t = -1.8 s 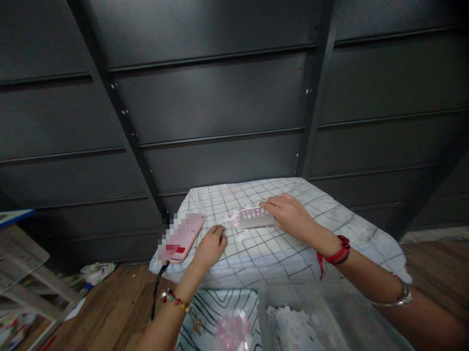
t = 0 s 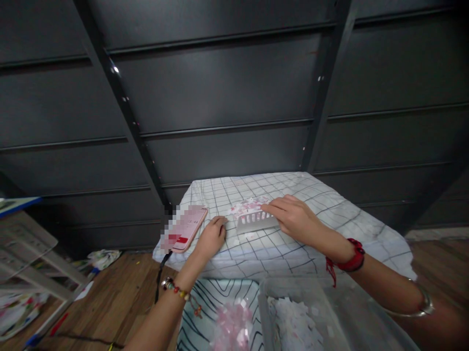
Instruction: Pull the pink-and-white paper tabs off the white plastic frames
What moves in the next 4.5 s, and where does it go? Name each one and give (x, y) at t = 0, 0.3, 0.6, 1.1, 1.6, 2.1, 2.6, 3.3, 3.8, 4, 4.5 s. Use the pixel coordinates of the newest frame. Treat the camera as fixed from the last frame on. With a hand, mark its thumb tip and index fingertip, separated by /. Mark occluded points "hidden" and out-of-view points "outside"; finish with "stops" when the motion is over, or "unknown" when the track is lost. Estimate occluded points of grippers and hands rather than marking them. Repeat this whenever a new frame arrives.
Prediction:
white slotted plastic frame: (257, 221) (259, 236) (260, 236) (270, 218) (268, 212) (266, 213) (262, 212) (260, 217) (261, 221) (275, 226) (289, 228)
left hand: (222, 227)/(229, 221) (222, 237)/(229, 230) (225, 237)/(230, 229) (229, 230)/(233, 225) (230, 227)/(232, 220) (230, 227)/(232, 220) (229, 227)/(232, 221) (228, 227)/(232, 222) (231, 228)/(235, 221) (238, 233)/(244, 226) (245, 237)/(250, 231)
right hand: (279, 212)/(261, 210) (282, 222)/(262, 221) (283, 225)/(265, 222) (293, 212)/(275, 206) (290, 207)/(275, 202) (288, 207)/(272, 204) (285, 207)/(269, 204) (284, 211)/(265, 207) (281, 210)/(265, 211) (293, 212)/(276, 213) (310, 216)/(292, 216)

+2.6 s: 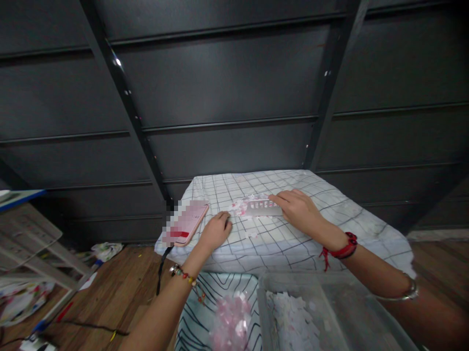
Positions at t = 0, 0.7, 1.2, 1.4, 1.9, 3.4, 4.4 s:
white slotted plastic frame: (263, 208) (261, 212) (262, 216) (276, 221) (290, 224) (287, 212) (295, 213)
left hand: (230, 222)/(233, 216) (229, 222)/(233, 217) (231, 223)/(235, 216) (238, 227)/(244, 221) (246, 232)/(250, 226) (245, 230)/(250, 225) (241, 228)/(249, 223)
right hand: (287, 202)/(270, 200) (285, 206)/(266, 202) (282, 206)/(266, 207) (294, 208)/(277, 209) (312, 212)/(294, 212) (311, 208)/(292, 204) (320, 208)/(304, 205)

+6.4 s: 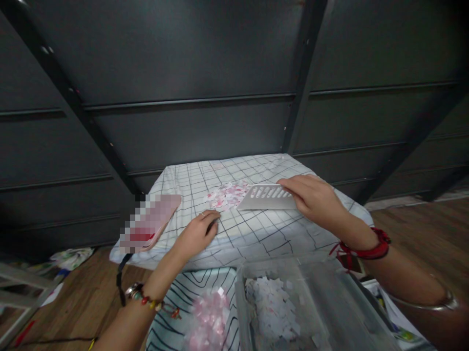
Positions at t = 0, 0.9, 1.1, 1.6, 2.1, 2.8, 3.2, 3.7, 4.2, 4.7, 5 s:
white slotted plastic frame: (268, 197) (250, 199) (253, 198) (258, 208) (241, 256) (260, 211) (257, 207) (270, 197) (276, 201) (277, 194) (275, 197)
left hand: (216, 223)/(223, 217) (215, 225)/(221, 219) (215, 225)/(221, 219) (214, 224)/(221, 219) (201, 233)/(205, 222) (211, 223)/(215, 214) (214, 221)/(217, 210) stops
right hand: (292, 188)/(277, 186) (275, 190)/(257, 188) (277, 192)/(259, 188) (282, 201)/(265, 198) (279, 245)/(254, 244) (289, 210)/(274, 205) (286, 207)/(272, 205) (297, 192)/(278, 188) (300, 195)/(282, 189) (300, 191)/(284, 184) (298, 190)/(281, 185)

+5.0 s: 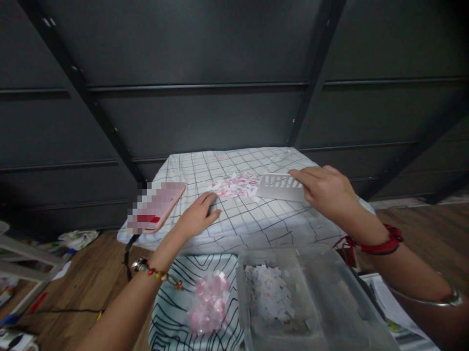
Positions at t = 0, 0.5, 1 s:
white slotted plastic frame: (281, 187) (249, 187) (246, 190)
right hand: (306, 180)/(288, 175) (272, 181)/(253, 178) (272, 184)/(252, 181)

